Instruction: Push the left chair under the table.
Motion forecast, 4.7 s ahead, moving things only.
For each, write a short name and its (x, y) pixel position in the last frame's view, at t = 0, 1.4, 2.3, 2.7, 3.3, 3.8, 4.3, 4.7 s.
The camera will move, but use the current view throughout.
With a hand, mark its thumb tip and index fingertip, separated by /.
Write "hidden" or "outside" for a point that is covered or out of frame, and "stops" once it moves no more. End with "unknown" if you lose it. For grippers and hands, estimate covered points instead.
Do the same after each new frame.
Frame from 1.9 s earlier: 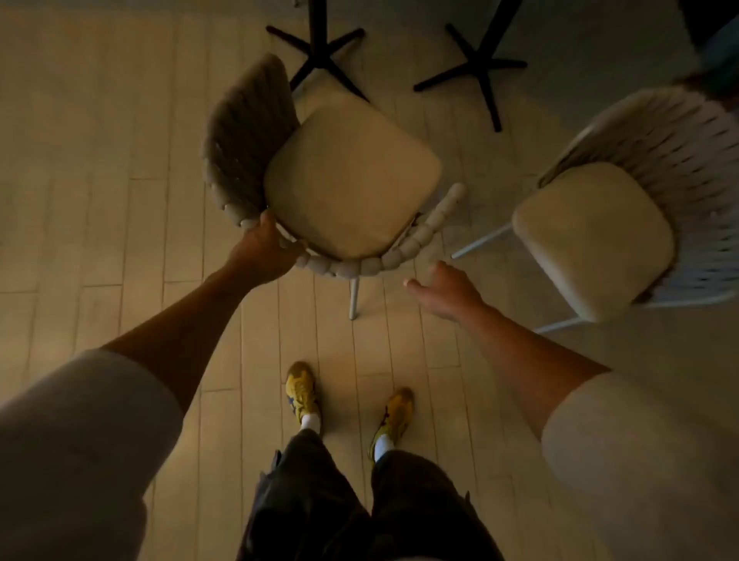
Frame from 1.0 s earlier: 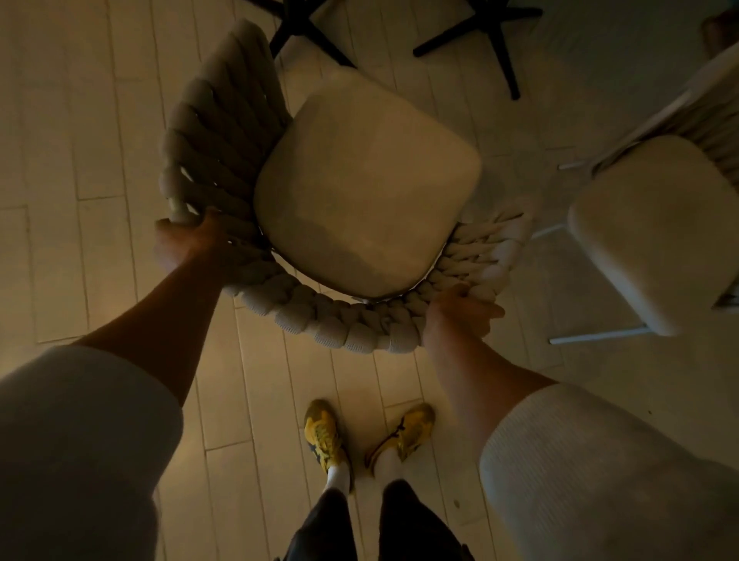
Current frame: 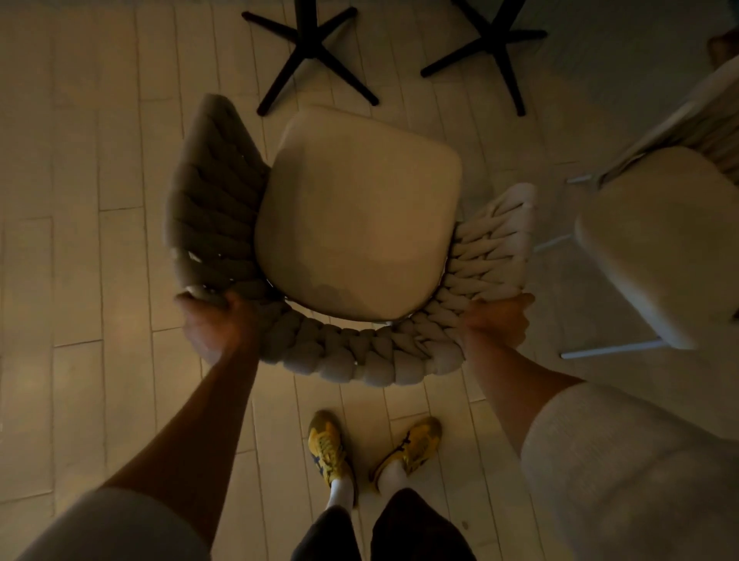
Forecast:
beige woven-back chair: (352, 237) (353, 264) (361, 298) (366, 306) (365, 297) (367, 266) (366, 224) (362, 191)
left hand: (228, 293)/(202, 295) (202, 287)/(174, 291) (237, 371)/(202, 369) (344, 416)/(321, 370) (371, 448)/(332, 411) (371, 404)/(337, 364) (363, 348)/(333, 321) (355, 314)/(329, 284)
right hand: (485, 297)/(514, 302) (444, 342)/(451, 361) (483, 346)/(522, 343) (440, 399)/(441, 347) (428, 435)/(446, 391) (423, 394)/(442, 353) (414, 344)/(430, 305) (406, 309)/(423, 276)

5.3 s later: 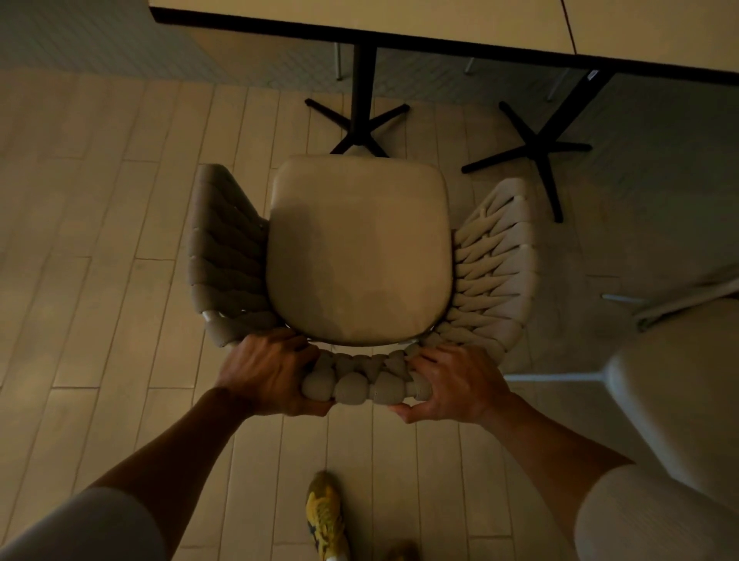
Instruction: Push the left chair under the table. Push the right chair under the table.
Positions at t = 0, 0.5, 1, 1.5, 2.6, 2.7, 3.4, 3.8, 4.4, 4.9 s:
beige woven-back chair: (360, 273) (366, 250) (371, 232) (384, 221) (385, 195) stops
left hand: (337, 398)/(320, 354) (342, 333)/(325, 304) (356, 286)/(340, 262) (384, 256)/(361, 244) (404, 238)/(394, 189) (403, 240)/(395, 181) (632, 239)/(647, 140) outside outside outside
right hand: (392, 401)/(415, 367) (394, 341)/(419, 317) (408, 292)/(424, 270) (432, 260)/(445, 244) (486, 272)/(511, 225) (496, 267)/(525, 224) outside outside outside outside

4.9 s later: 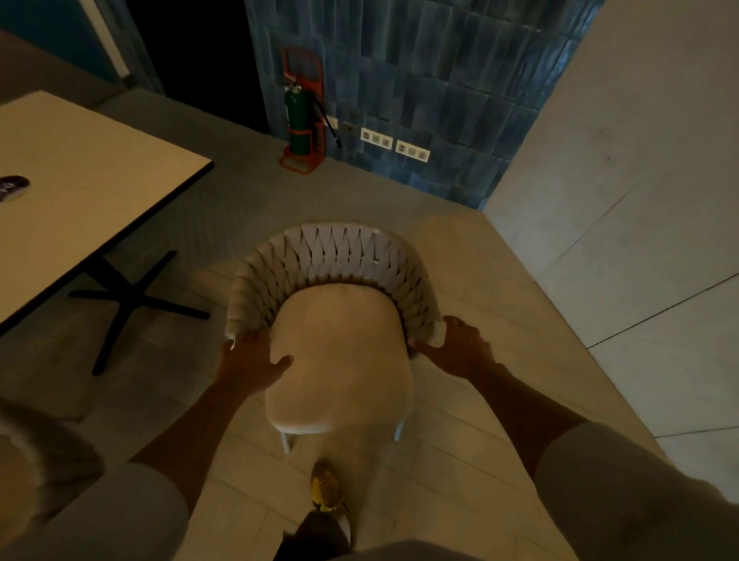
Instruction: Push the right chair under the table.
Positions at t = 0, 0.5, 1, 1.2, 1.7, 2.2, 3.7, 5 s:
beige woven-back chair: (337, 335) (335, 325) (333, 332) (336, 331) (339, 333) (320, 335) (340, 337) (309, 323)
left hand: (292, 355)/(266, 329) (292, 313)/(266, 317) (266, 305)/(234, 297) (255, 298)/(233, 304) (255, 314)/(233, 323) (228, 341)/(209, 353) (249, 287)/(234, 284) (234, 357)/(210, 362)
right hand: (408, 339)/(445, 322) (410, 290)/(434, 293) (412, 293)/(433, 286) (418, 290)/(435, 286) (415, 284)/(433, 282) (378, 265)/(390, 258) (273, 348)/(294, 332) (312, 407)/(310, 383)

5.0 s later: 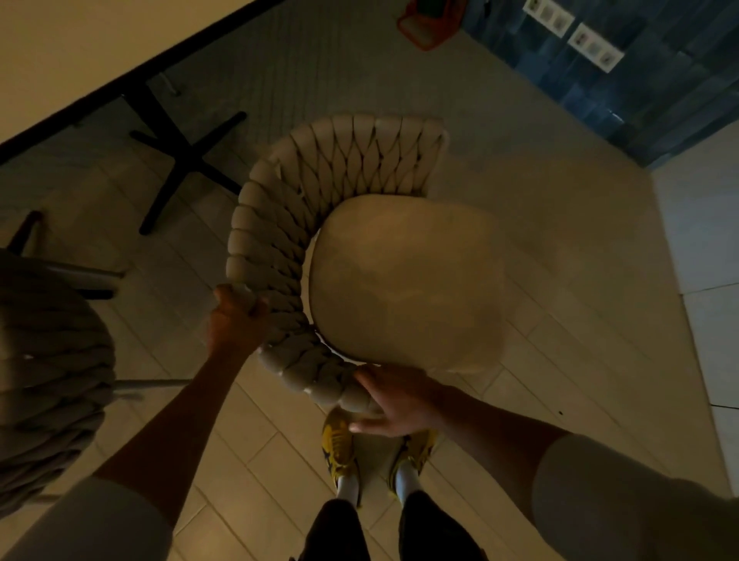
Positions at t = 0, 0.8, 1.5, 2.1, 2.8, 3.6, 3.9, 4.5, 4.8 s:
beige woven-back chair: (375, 272) (374, 279) (388, 294) (381, 291) (379, 302) (406, 323) (406, 323) (394, 318) (387, 314)
left hand: (265, 300)/(234, 295) (258, 286)/(262, 258) (301, 366)/(290, 363) (230, 277)/(262, 260) (227, 305)/(258, 296) (302, 454)/(317, 414) (329, 452)/(333, 408) (250, 265)/(228, 268) (268, 277)/(241, 277)
right hand: (349, 423)/(355, 375) (298, 398)/(297, 369) (322, 443)/(339, 408) (234, 367)/(282, 329) (269, 396)/(275, 352) (395, 479)/(373, 438) (402, 470)/(392, 432) (508, 356)/(521, 346) (516, 374)/(535, 391)

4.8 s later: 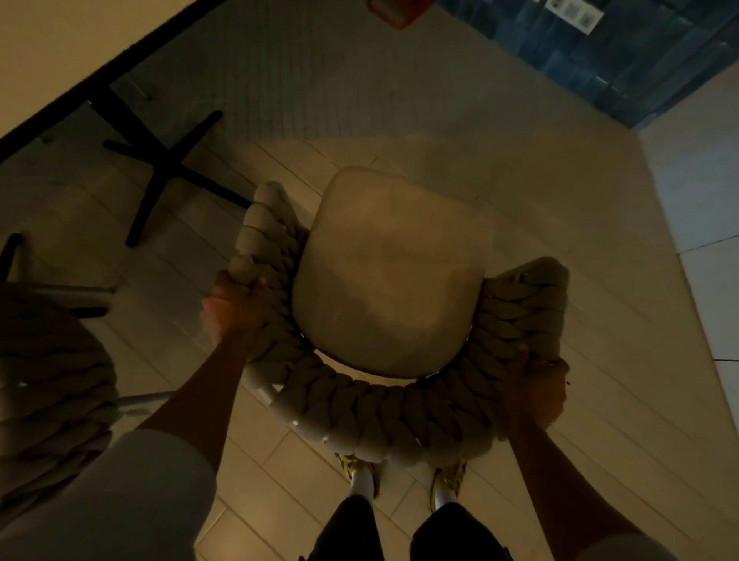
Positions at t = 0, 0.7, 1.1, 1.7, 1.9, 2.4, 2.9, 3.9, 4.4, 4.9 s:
beige woven-back chair: (388, 303) (374, 322) (382, 330) (382, 336) (378, 336) (381, 332) (408, 338) (411, 348) (397, 335) (369, 316)
left hand: (262, 277)/(234, 280) (255, 374)/(239, 382) (265, 401)/(238, 410) (355, 435)/(341, 409) (381, 515)/(364, 449) (386, 513)/(357, 464) (450, 513)/(400, 456) (471, 450)/(463, 458) (451, 439)/(441, 443) (418, 410)/(409, 414)
right hand: (523, 350)/(543, 365) (520, 299)/(542, 304) (520, 292)/(539, 292) (466, 378)/(467, 356) (431, 469)/(433, 435) (443, 485)/(442, 441) (492, 473)/(486, 422) (524, 357)/(534, 355) (516, 336)/(522, 341) (484, 309)/(494, 315)

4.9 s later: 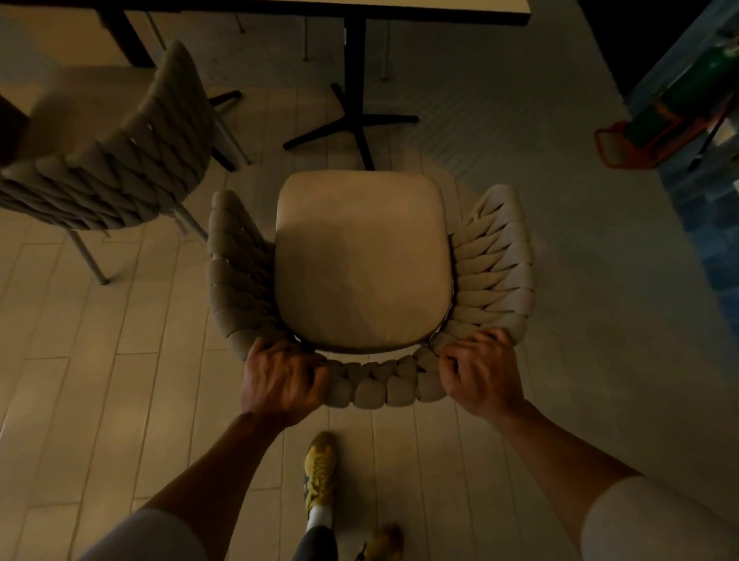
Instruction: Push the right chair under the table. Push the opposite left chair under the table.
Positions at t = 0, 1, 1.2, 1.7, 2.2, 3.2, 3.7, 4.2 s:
beige woven-back chair: (365, 283) (363, 207) (363, 194) (357, 166) (354, 154) (356, 160) stops
left hand: (323, 366)/(316, 368) (318, 232)/(312, 239) (321, 213)/(314, 218) (326, 171)/(319, 177) (322, 150)/(313, 162) (365, 82)/(355, 89) (531, 5)/outside (677, 13)/outside
right hand: (452, 356)/(455, 371) (434, 225)/(438, 239) (434, 205)/(437, 219) (426, 161)/(431, 175) (420, 142)/(423, 158) (427, 103)/(446, 105) (589, 80)/(639, 64) outside

